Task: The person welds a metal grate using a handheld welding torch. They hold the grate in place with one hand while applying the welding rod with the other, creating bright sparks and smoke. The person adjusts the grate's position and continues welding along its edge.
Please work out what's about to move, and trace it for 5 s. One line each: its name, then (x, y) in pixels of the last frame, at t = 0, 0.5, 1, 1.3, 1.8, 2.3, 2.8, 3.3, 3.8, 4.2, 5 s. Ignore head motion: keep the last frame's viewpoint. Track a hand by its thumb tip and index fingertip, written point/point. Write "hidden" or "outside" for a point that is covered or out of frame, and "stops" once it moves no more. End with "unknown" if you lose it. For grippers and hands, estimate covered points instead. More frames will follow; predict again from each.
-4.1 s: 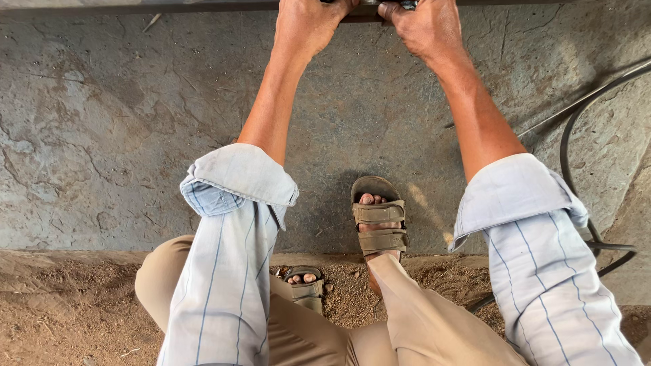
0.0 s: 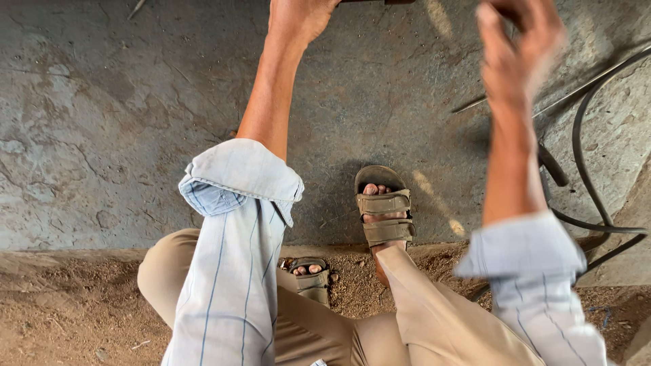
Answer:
welding electrode holder with rod: (547, 161) (547, 161) (533, 143) (606, 163) outside outside outside outside outside outside (515, 197)

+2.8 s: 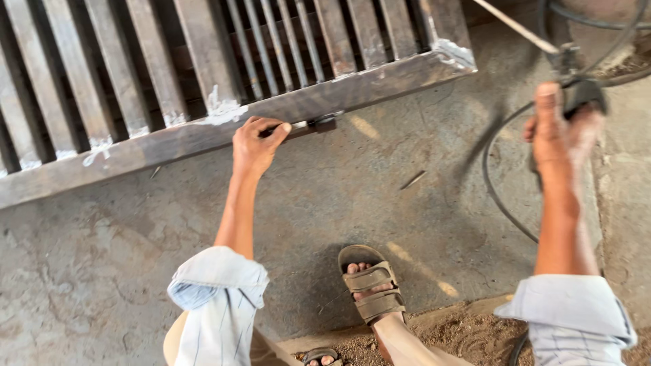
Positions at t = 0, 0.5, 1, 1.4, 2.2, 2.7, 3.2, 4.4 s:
welding electrode holder with rod: (572, 97) (550, 94) (541, 120) (523, 186) (435, 261) (429, 258) (420, 253) (417, 251)
right hand: (548, 90)/(553, 101) (530, 91)/(547, 99) (560, 95)/(549, 108) (555, 169)/(525, 171) (441, 267)/(432, 249) (432, 263)/(424, 246) (425, 260)/(417, 245) (421, 258)/(415, 242)

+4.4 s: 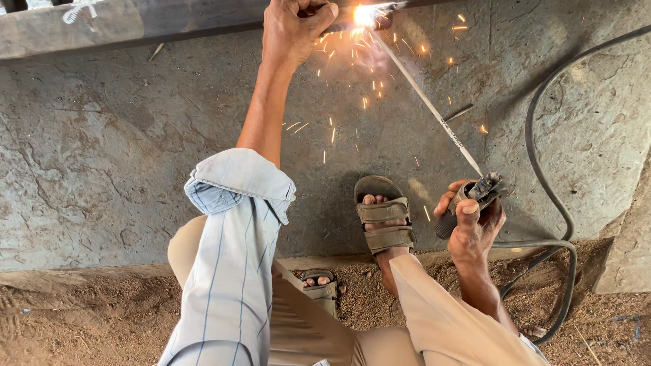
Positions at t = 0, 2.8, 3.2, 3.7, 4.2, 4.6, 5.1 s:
welding electrode holder with rod: (468, 201) (491, 213) (492, 220) (497, 231) (495, 247) (474, 255) (408, 253)
right hand: (469, 210)/(455, 188) (497, 218)/(484, 191) (499, 227)/(484, 201) (498, 233)/(491, 211) (466, 260)/(485, 223) (438, 265)/(465, 220) (375, 273)/(406, 235)

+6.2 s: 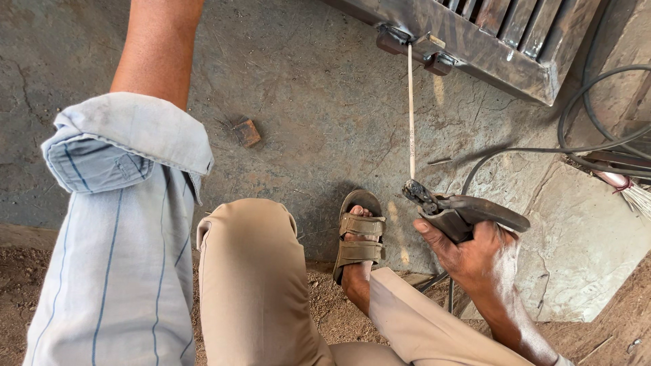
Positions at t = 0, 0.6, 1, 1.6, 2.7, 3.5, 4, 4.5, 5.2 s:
welding electrode holder with rod: (453, 213) (461, 212) (460, 207) (459, 203) (456, 204) (454, 201) (470, 222) (531, 275) (505, 214)
left hand: (297, 267)/(284, 260) (296, 267)/(284, 261) (299, 267)/(287, 260) (300, 266)/(289, 259) (301, 263)/(291, 256) (301, 261)/(292, 253) (262, 134)/(250, 127) outside (377, 348)/(376, 330)
right hand: (417, 227)/(455, 213) (426, 228)/(462, 213) (424, 220)/(461, 209) (424, 217)/(460, 205) (423, 219)/(459, 202) (422, 214)/(456, 203) (444, 230)/(463, 214) (504, 270)/(513, 263) (491, 210)/(478, 211)

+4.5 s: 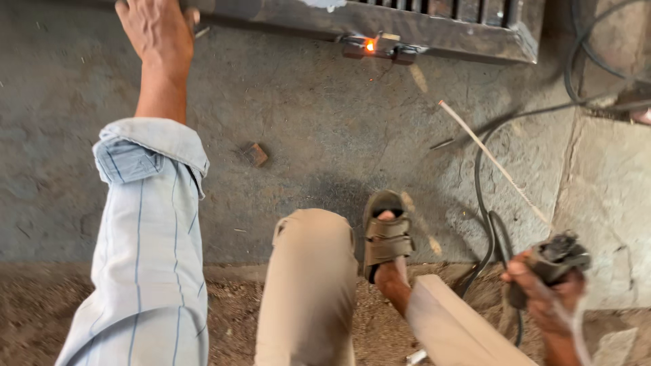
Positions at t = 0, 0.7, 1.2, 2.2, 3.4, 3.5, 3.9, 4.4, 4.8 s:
welding electrode holder with rod: (549, 264) (501, 207) (464, 200) (462, 196) stops
left hand: (196, 15)/outside (391, 361)/(389, 343) (400, 364)/(393, 327) (400, 363)/(390, 336) (396, 360)/(388, 333) stops
right hand: (518, 264)/(529, 256) (483, 205)/(474, 209) (452, 195)/(443, 200) (448, 192)/(441, 196) (451, 191)/(445, 193) stops

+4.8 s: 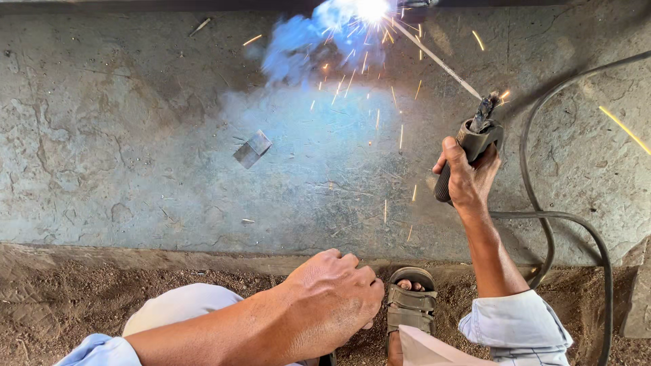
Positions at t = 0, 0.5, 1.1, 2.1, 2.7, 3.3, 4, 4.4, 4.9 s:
left hand: (362, 328)/(359, 302) (360, 326)/(359, 299) (360, 340)/(355, 305) (359, 343)/(352, 308) (356, 339)/(350, 309) stops

